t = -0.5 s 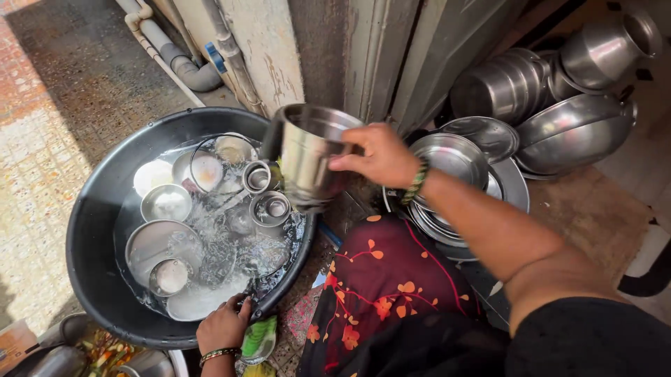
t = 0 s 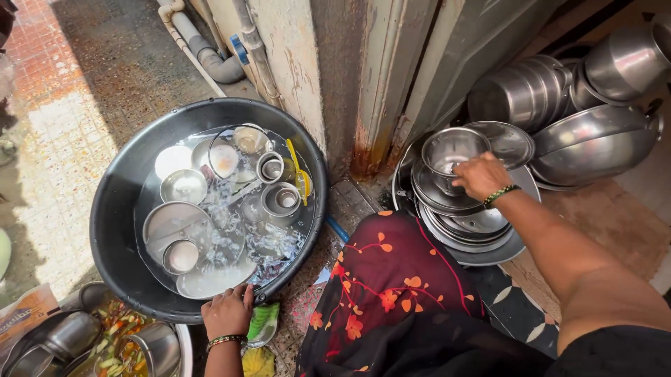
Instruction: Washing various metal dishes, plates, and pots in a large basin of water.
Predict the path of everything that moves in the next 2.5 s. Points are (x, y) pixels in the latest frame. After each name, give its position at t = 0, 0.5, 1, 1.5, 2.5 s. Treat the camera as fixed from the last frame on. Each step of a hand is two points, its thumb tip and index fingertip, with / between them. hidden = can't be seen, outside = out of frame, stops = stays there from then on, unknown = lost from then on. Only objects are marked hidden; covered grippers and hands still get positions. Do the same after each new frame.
round steel plate: (177, 232) (177, 232) (177, 232) (177, 232) (135, 256)
long-handled steel spoon: (241, 194) (241, 194) (241, 194) (225, 220) (189, 276)
left hand: (250, 288)/(244, 288) (257, 296)/(248, 288) (268, 304)/(254, 297) (265, 298)/(251, 298) (157, 275)/(169, 262)
right hand: (453, 183)/(463, 179) (390, 184)/(391, 165) (211, 242)/(200, 225) (242, 234)/(241, 209) (215, 271)/(227, 275)

